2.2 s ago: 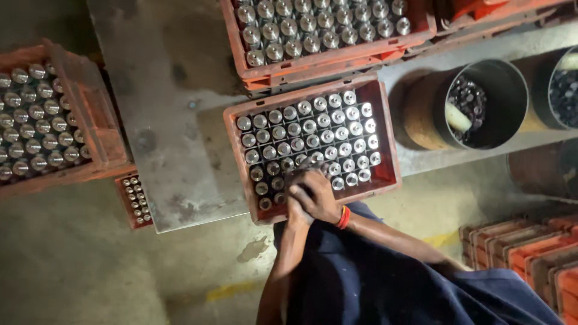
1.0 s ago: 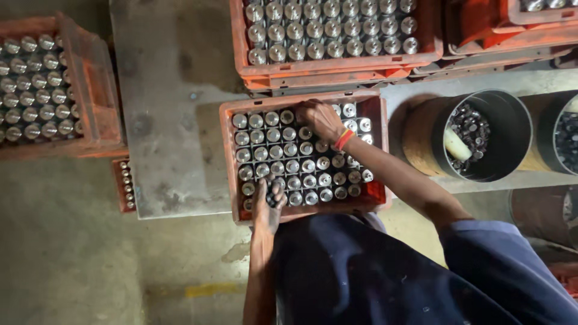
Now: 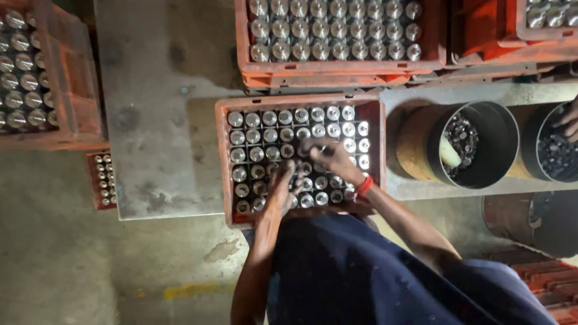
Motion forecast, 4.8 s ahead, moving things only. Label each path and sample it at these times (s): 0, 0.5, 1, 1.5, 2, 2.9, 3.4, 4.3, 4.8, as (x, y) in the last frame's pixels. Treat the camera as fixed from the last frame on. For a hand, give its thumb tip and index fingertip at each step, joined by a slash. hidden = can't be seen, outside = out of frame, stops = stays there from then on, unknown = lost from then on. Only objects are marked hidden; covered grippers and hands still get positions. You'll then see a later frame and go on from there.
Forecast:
handful of small black caps: (294, 179) (291, 181) (302, 181) (292, 186) (289, 184) (288, 192) (316, 194) (305, 184) (305, 183)
left hand: (291, 165)/(296, 166) (285, 165)/(292, 164) (305, 173)/(306, 163) (288, 165)/(298, 163) (282, 166)/(295, 167) (282, 174)/(290, 174) (312, 173)/(312, 158) (305, 168)/(311, 166) (299, 168)/(308, 165)
right hand: (310, 151)/(306, 143) (319, 134)/(315, 126) (309, 176)/(303, 166) (320, 151)/(310, 141) (322, 164)/(322, 155) (324, 189)/(316, 175) (318, 176)/(312, 178) (330, 173)/(327, 165) (326, 174)/(326, 158)

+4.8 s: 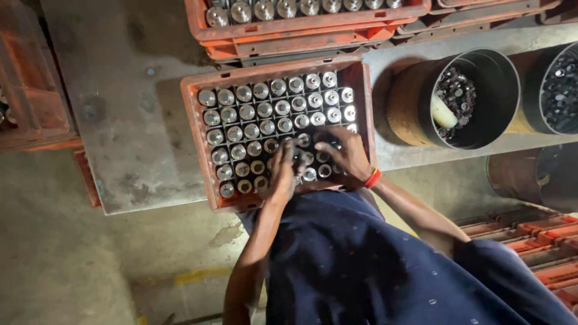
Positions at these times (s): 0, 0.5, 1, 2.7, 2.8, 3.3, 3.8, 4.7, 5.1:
handful of small black caps: (297, 161) (291, 159) (299, 148) hidden hidden hidden hidden hidden hidden
handful of small black caps: hidden hidden hidden hidden (543, 94) (442, 99) (297, 148) (301, 155) (289, 153)
left hand: (290, 145)/(299, 142) (282, 139)/(296, 144) (290, 133)/(297, 130) (159, 246)/(143, 260) (159, 242)/(143, 255) (239, 171)/(234, 165) (285, 131)/(297, 131) (300, 137)/(302, 125) (282, 136)/(295, 137)
right hand: (317, 149)/(316, 133) (324, 129)/(314, 117) (320, 116)/(317, 106) (525, 72)/(534, 65) (537, 69)/(539, 73) (467, 88)/(444, 88) (299, 127)/(298, 122) (303, 146)/(299, 142) (323, 110)/(325, 104)

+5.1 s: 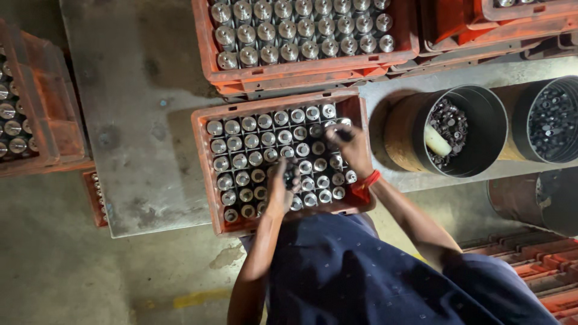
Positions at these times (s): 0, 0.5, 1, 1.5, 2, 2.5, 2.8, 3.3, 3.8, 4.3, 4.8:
handful of small black caps: (291, 176) (287, 177) (286, 178) (308, 183) (288, 186) (295, 190) (292, 190) (301, 190) (294, 190) (287, 192) (285, 193)
shiny metal canister: (351, 176) (351, 176) (351, 176) (351, 176) hidden hidden hidden hidden hidden (348, 176) (345, 107)
left hand: (285, 160)/(296, 160) (283, 158)/(292, 160) (278, 162)/(286, 165) (304, 166)/(310, 158) (285, 170)/(289, 168) (294, 174)/(300, 174) (291, 171)/(299, 169) (300, 178)/(308, 176) (294, 175)/(299, 172) (287, 177)/(291, 176) (282, 177)/(288, 174)
right hand: (324, 136)/(326, 130) (329, 127)/(325, 110) (337, 136)/(331, 126) (314, 165)/(309, 159) (333, 151)/(325, 142) (337, 170)/(332, 161) (330, 176)/(329, 163) (336, 191)/(334, 176) (338, 186)/(334, 170) (346, 186)/(349, 170) (345, 118)/(349, 98)

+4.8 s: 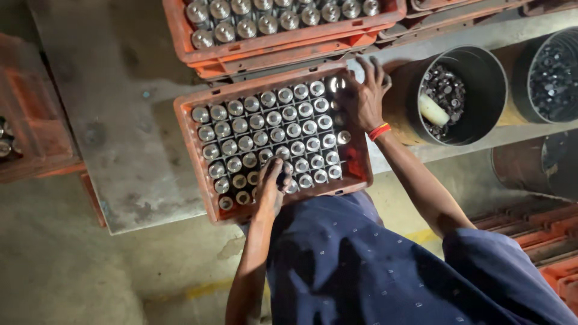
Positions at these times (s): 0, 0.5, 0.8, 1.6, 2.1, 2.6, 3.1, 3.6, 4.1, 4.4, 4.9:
cream plastic cylinder tool: (433, 110) (433, 110) (433, 110) (433, 110) (433, 110) (433, 110) (433, 110) (433, 110) (433, 110) (427, 107) (468, 103)
handful of small black caps: (283, 179) (306, 173) (291, 175) (307, 165) (304, 165) (295, 167) (282, 170) hidden hidden hidden hidden
left hand: (279, 162)/(284, 159) (303, 163)/(309, 160) (282, 163)/(291, 160) (298, 153)/(305, 150) (302, 154)/(304, 140) (287, 151)/(294, 154) (277, 152)/(280, 147) (205, 166)/(194, 166) (185, 146)/(187, 146) (193, 148)/(195, 149) (192, 146)/(192, 148)
right hand: (338, 97)/(341, 75) (320, 165)/(318, 157) (349, 152)/(343, 136) (338, 137)/(337, 126) (326, 142)/(323, 130) (338, 115)/(331, 106) (323, 124)/(322, 116) (323, 99)/(318, 83) (351, 90)/(348, 80) (418, 109)/(432, 87) (457, 106)/(488, 73)

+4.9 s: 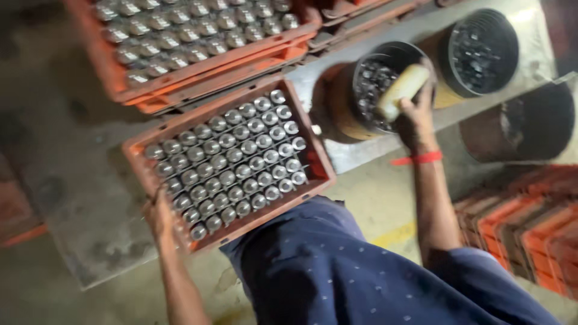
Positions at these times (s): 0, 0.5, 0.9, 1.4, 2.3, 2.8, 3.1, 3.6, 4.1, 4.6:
cream plastic cylinder tool: (403, 91) (318, 133) (315, 120) (293, 92) (260, 96) (280, 107) (291, 114) (292, 140) (301, 161) (309, 172)
left hand: (163, 183)/(164, 185) (167, 184)/(170, 186) (171, 184)/(174, 186) (176, 183)/(177, 184) (182, 180)/(184, 185) (179, 178)/(180, 181) (178, 178)/(179, 180) stops
right hand: (401, 96)/(421, 61) (318, 137)/(328, 112) (311, 131)/(315, 115) (297, 96)/(300, 72) (265, 106)/(260, 83) (288, 111)/(289, 90) (293, 123)/(296, 106) (300, 147)/(302, 134) (302, 169)/(301, 156) (314, 180)/(312, 165)

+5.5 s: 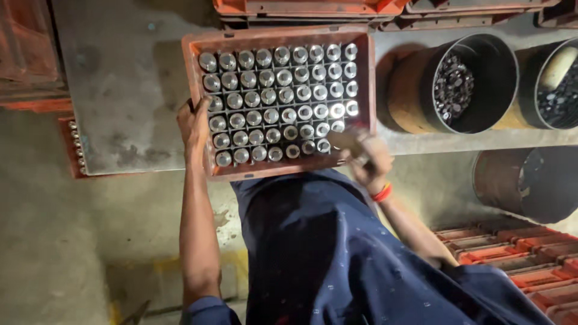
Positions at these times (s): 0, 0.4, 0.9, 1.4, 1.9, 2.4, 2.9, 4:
cream plastic cylinder tool: (348, 140) (325, 132) (315, 147) (333, 100) (325, 77) (323, 64) (312, 44) (286, 62)
left hand: (206, 99)/(206, 107) (210, 97)/(208, 105) (219, 96)/(215, 107) (219, 98)/(215, 110) (219, 101)/(215, 111) (221, 101)/(218, 113) (224, 102)/(220, 111) (234, 97)/(229, 105)
right hand: (334, 148)/(343, 134) (321, 142)/(324, 123) (317, 157)/(311, 142) (320, 113)/(324, 94) (317, 89)/(321, 73) (314, 71)/(320, 50) (308, 50)/(312, 27) (283, 70)/(283, 52)

